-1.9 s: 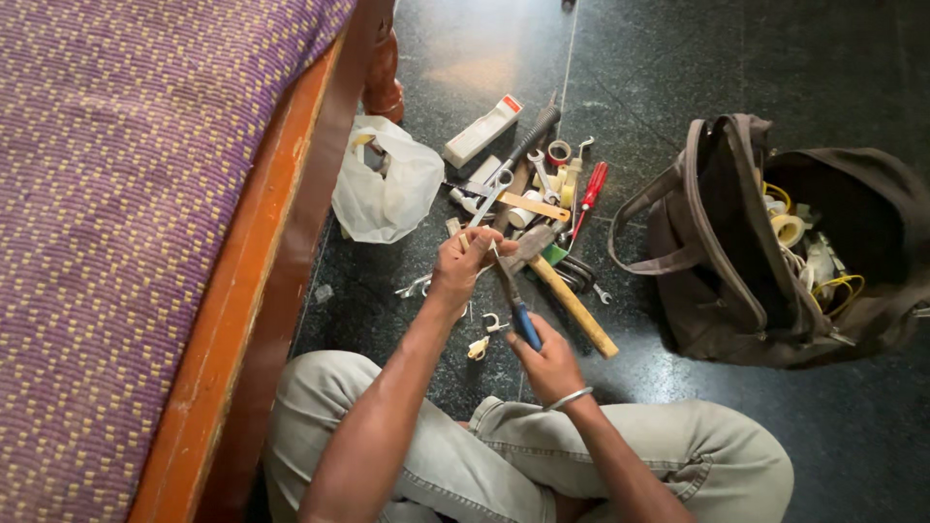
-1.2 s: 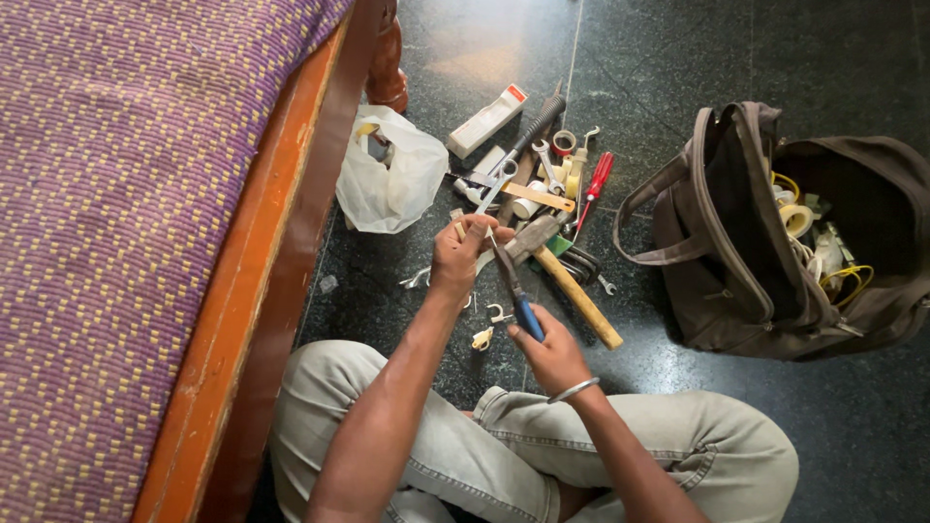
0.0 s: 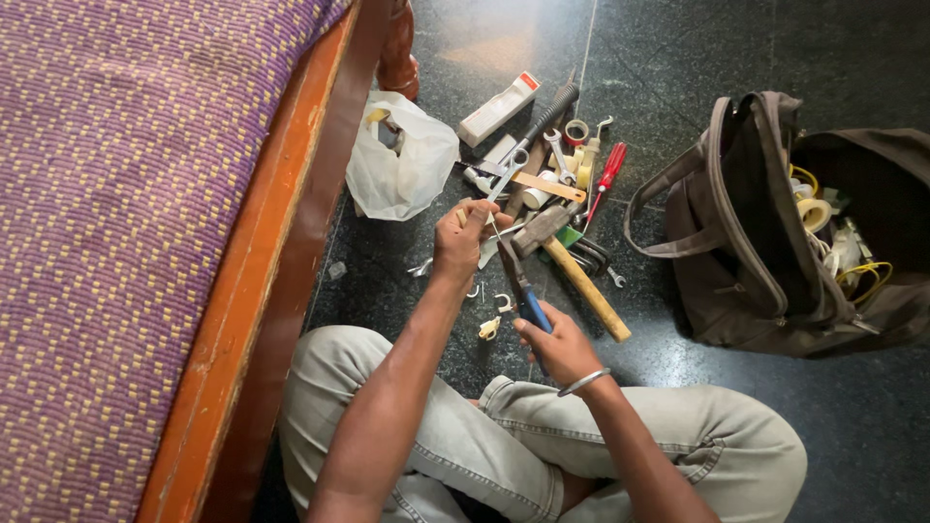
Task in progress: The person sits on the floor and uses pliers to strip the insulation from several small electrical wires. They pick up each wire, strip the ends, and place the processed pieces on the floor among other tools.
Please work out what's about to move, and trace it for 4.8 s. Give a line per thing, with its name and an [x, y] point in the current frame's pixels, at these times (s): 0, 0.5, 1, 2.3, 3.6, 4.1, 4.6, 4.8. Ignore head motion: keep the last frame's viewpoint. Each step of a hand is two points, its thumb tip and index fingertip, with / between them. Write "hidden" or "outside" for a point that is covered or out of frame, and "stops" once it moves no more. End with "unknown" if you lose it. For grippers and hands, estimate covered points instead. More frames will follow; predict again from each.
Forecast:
blue-handled pliers: [526, 292] [532, 304] [540, 303] [541, 303] [557, 293] stops
cream plastic pipe clip: [464, 218] [434, 199] [459, 212] hidden hidden hidden hidden hidden
small steel nail: [496, 228] [499, 247] [508, 256] [515, 254] hidden [490, 287] stops
left hand: [483, 202]/[494, 210] [446, 183]/[457, 184] [481, 202]/[485, 213] [511, 250]/[510, 257] [500, 283]/[480, 276] [471, 275]/[467, 264] [458, 265]/[454, 252] [466, 261]/[459, 254]
right hand: [514, 324]/[517, 319] [530, 335]/[539, 315] [542, 334]/[551, 317] [538, 332]/[548, 318] [550, 317]/[557, 312] stops

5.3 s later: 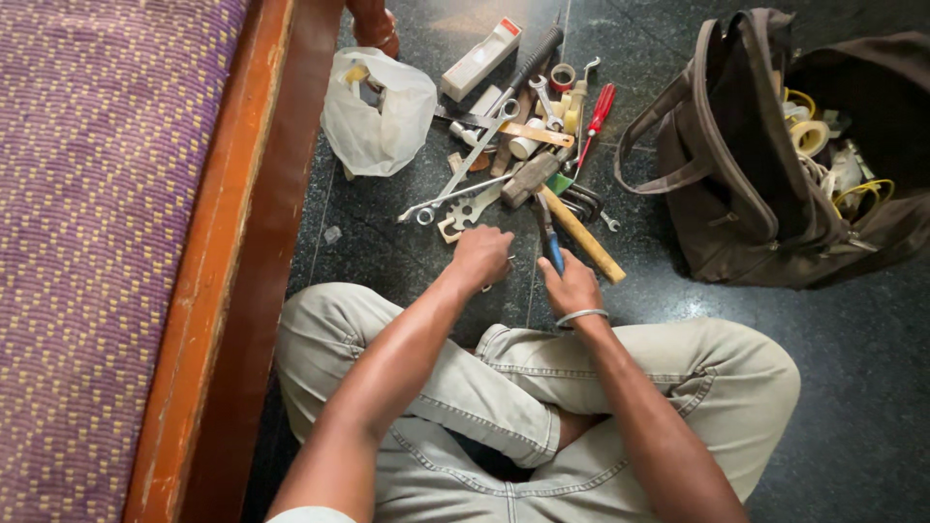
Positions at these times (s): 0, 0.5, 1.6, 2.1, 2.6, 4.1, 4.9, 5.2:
blue-handled pliers: [551, 240] [548, 237] [543, 241] [526, 244] [516, 252] [504, 265] stops
white plastic pipe clip with nail: hidden hidden [481, 206] [485, 189] [473, 184] [477, 209] [483, 203] [484, 202]
left hand: [503, 260]/[502, 249] [514, 255]/[512, 254] [485, 208]/[484, 201] [481, 192]/[487, 188] [482, 186]/[477, 198] [477, 200]/[477, 206] [480, 186]/[485, 203] [481, 187]/[486, 199]
right hand: [541, 258]/[551, 254] [542, 256]/[549, 254] [534, 265]/[528, 256] [534, 282]/[522, 253] [529, 287]/[510, 266] [521, 301]/[494, 283] [511, 282]/[498, 277] [514, 281]/[501, 280]

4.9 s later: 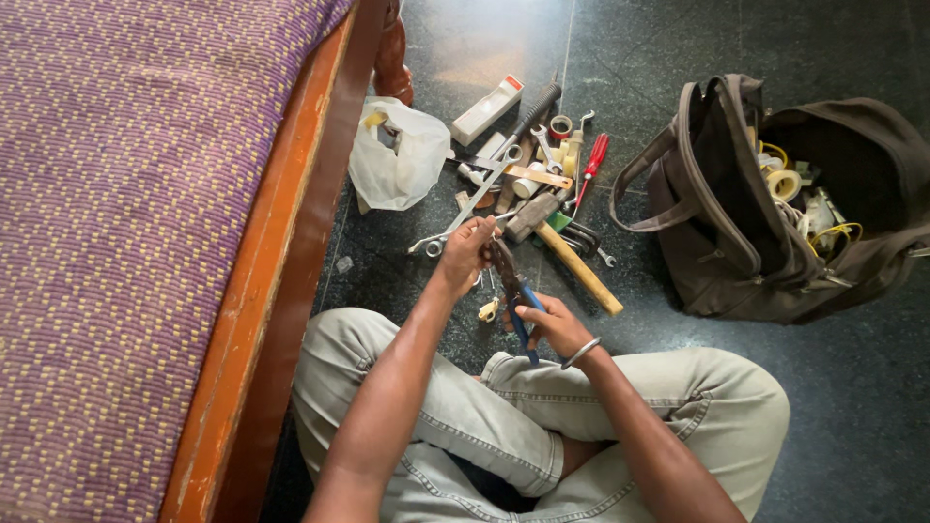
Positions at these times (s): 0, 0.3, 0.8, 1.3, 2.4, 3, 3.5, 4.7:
left hand: [490, 220]/[494, 235] [490, 220]/[495, 231] [491, 221]/[501, 232] [495, 217]/[507, 231] [488, 208]/[497, 223] [485, 206]/[493, 222] [483, 206]/[492, 221] [510, 232]/[508, 225]

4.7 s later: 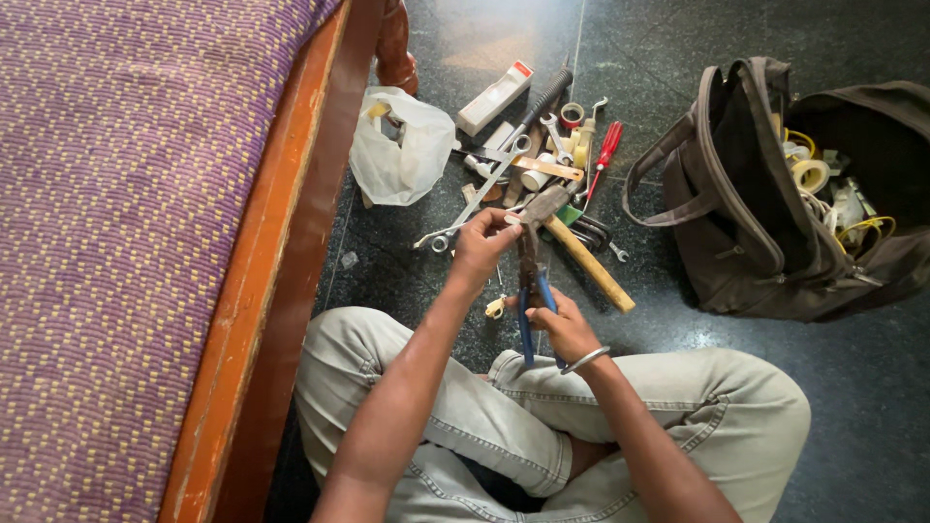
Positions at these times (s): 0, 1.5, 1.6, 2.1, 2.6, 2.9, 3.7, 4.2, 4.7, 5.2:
white plastic pipe clip with nail: [513, 219] [516, 227] [520, 234] [523, 238] [521, 229] [520, 230] [525, 229] [528, 231] [497, 205] [500, 214]
left hand: [519, 228]/[517, 221] [521, 233]/[521, 227] [522, 229]/[523, 225] [525, 234]/[521, 238] [524, 228]/[521, 239] [528, 229]/[520, 239] [533, 233]/[521, 233] [536, 236]/[524, 232] [497, 205]/[498, 209] [499, 214]/[500, 219]
right hand: [532, 313]/[519, 290] [540, 311]/[531, 293] [542, 311]/[532, 295] [541, 308]/[537, 281] [532, 289]/[535, 284] [536, 292]/[531, 288] [541, 319]/[524, 289] [539, 319]/[524, 288] [534, 327]/[514, 299] [533, 330]/[510, 293]

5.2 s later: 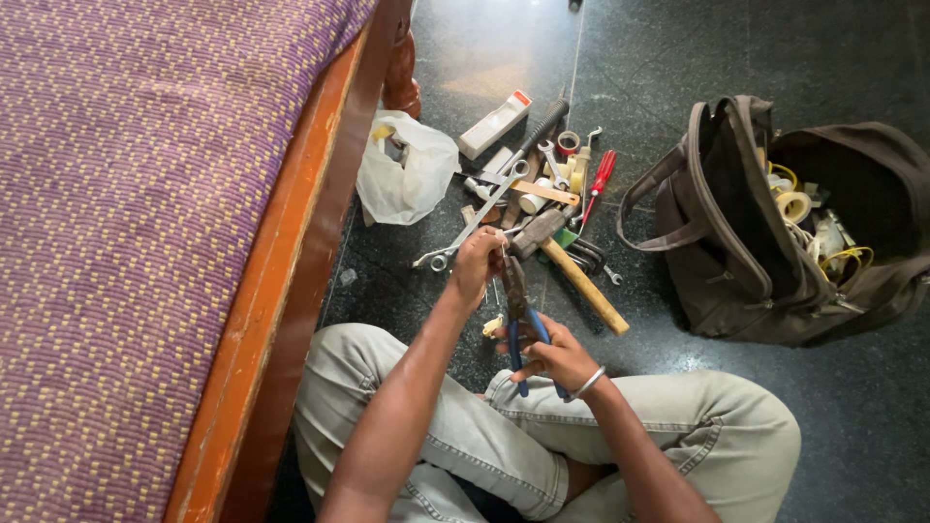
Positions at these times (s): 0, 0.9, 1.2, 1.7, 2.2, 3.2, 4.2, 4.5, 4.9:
blue-handled pliers: [519, 309] [523, 307] [524, 306] [520, 310] [515, 308] [521, 300] [530, 305] [539, 304] [538, 303]
white plastic pipe clip with nail: [500, 240] [513, 243] [513, 245] [508, 245] [504, 241] [500, 241] [518, 240] [525, 259] [523, 259]
left hand: [498, 239]/[500, 244] [505, 238]/[513, 251] [502, 235]/[515, 250] [499, 232]/[509, 251] [492, 228]/[503, 245] [489, 226]/[499, 243] [512, 234]/[520, 235] [534, 267]/[545, 248] [532, 263]/[544, 243]
right hand: [531, 353]/[509, 316] [530, 339]/[516, 317] [527, 337]/[514, 317] [517, 337]/[510, 324] [516, 336]/[507, 321] [525, 331]/[521, 307] stops

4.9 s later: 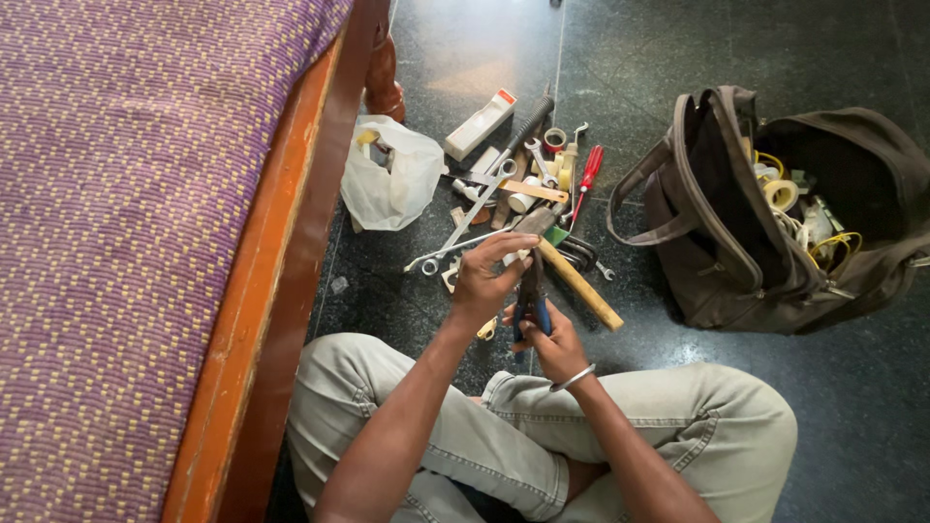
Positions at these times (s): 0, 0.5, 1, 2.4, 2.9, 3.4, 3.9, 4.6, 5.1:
blue-handled pliers: [532, 301] [521, 304] [520, 301] [511, 309] [514, 305] [518, 306] [532, 317] [534, 360] [534, 355]
white plastic pipe clip with nail: [514, 257] [494, 225] [500, 234] [498, 238] [507, 242] [507, 241] [520, 246] [526, 281] [528, 280]
left hand: [524, 261]/[536, 241] [491, 231]/[496, 217] [502, 239]/[502, 233] [488, 228]/[500, 239] [498, 232]/[510, 241] [499, 234]/[511, 241] [510, 237]/[522, 247] [516, 271]/[524, 283] [517, 275]/[527, 287]
right hand: [524, 323]/[514, 307] [526, 339]/[506, 306] [517, 333]/[507, 309] [522, 348]/[500, 318] [522, 341]/[506, 311] [524, 342]/[509, 314] [533, 350]/[520, 325] [533, 390]/[524, 374] [534, 379]/[523, 365]

